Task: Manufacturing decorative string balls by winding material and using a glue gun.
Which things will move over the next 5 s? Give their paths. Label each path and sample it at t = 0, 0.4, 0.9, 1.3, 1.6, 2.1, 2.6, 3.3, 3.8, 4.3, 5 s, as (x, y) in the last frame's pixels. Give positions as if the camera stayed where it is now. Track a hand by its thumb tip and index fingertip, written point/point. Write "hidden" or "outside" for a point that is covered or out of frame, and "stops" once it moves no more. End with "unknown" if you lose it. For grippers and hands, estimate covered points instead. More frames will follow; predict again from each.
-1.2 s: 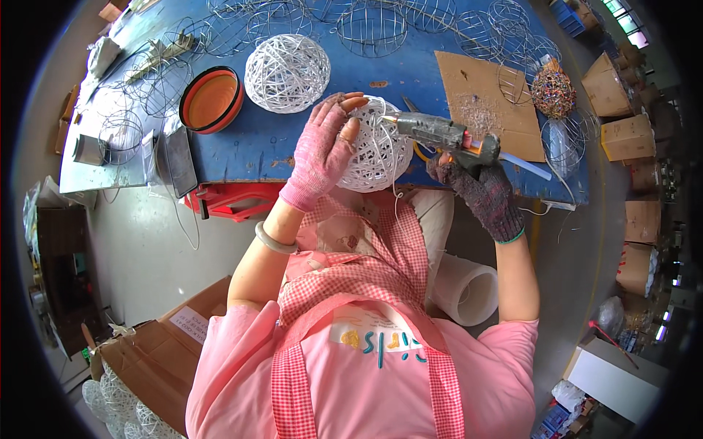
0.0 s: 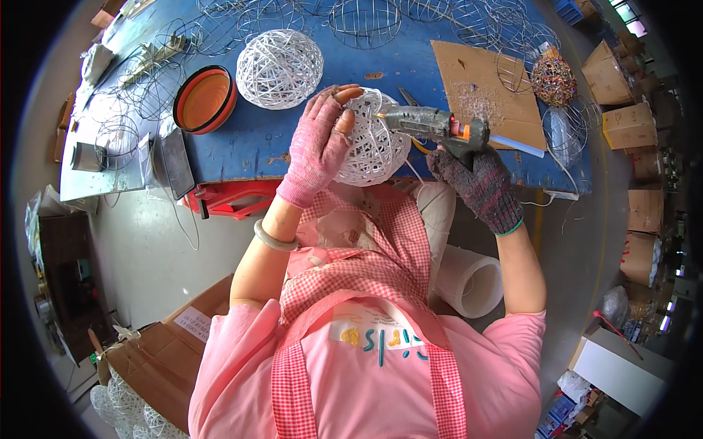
white string ball: (366, 137) (364, 138) (365, 134) (367, 133) (372, 134) (372, 129) (372, 130) (371, 130) (372, 126) (378, 122) (405, 127)
grey hot glue gun: (437, 126) (435, 134) (444, 136) (438, 147) (454, 153) (457, 144) (454, 145) (457, 137) (460, 130) (463, 124) (501, 122)
left hand: (354, 115)/(365, 92) (354, 115)/(365, 92) (350, 111)/(364, 92) (364, 109)/(369, 88) (352, 126)/(351, 98) (349, 123)/(345, 93) (368, 94)/(374, 86) (332, 142)/(333, 129) (350, 140)/(343, 120) (374, 141)/(345, 87) (374, 133)/(382, 100)
right hand: (443, 163)/(451, 149) (443, 169)/(447, 157) (444, 172)/(455, 156) (438, 180)/(443, 161) (449, 180)/(441, 169) (454, 168)/(442, 162) (455, 164)/(440, 158) (457, 159)/(442, 152) (462, 149)/(448, 144) (464, 144)/(453, 138) (498, 144)/(489, 134)

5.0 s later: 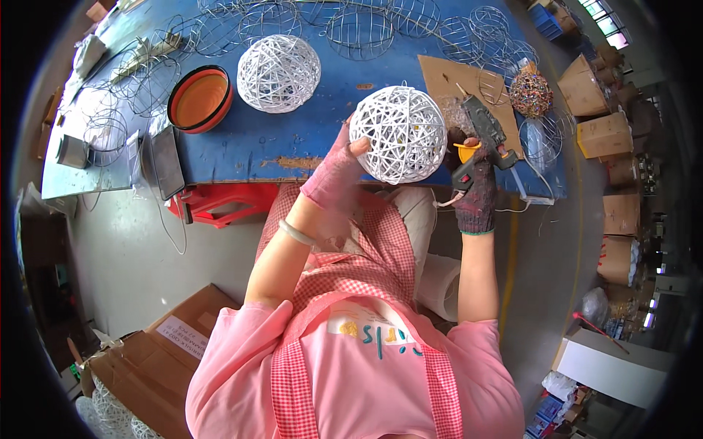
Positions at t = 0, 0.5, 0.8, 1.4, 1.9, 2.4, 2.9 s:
white string ball: (398, 134) (385, 118) (385, 118) (386, 114) (383, 110) (378, 110) (378, 116)
grey hot glue gun: (484, 131) (452, 166) (448, 165) (430, 167) (423, 166) (431, 168) (458, 166)
left hand: (371, 138)/(375, 109) (383, 137)/(346, 92) (382, 138)/(344, 92) (397, 145)/(342, 88) (400, 147)/(341, 88) (398, 147)/(336, 88) (362, 135)/(337, 98)
right hand: (482, 151)/(472, 142) (483, 190)/(461, 172) (448, 190)/(449, 171) (426, 194)/(432, 180) (414, 192)/(429, 182) (417, 197)/(431, 184) (450, 197)/(459, 173)

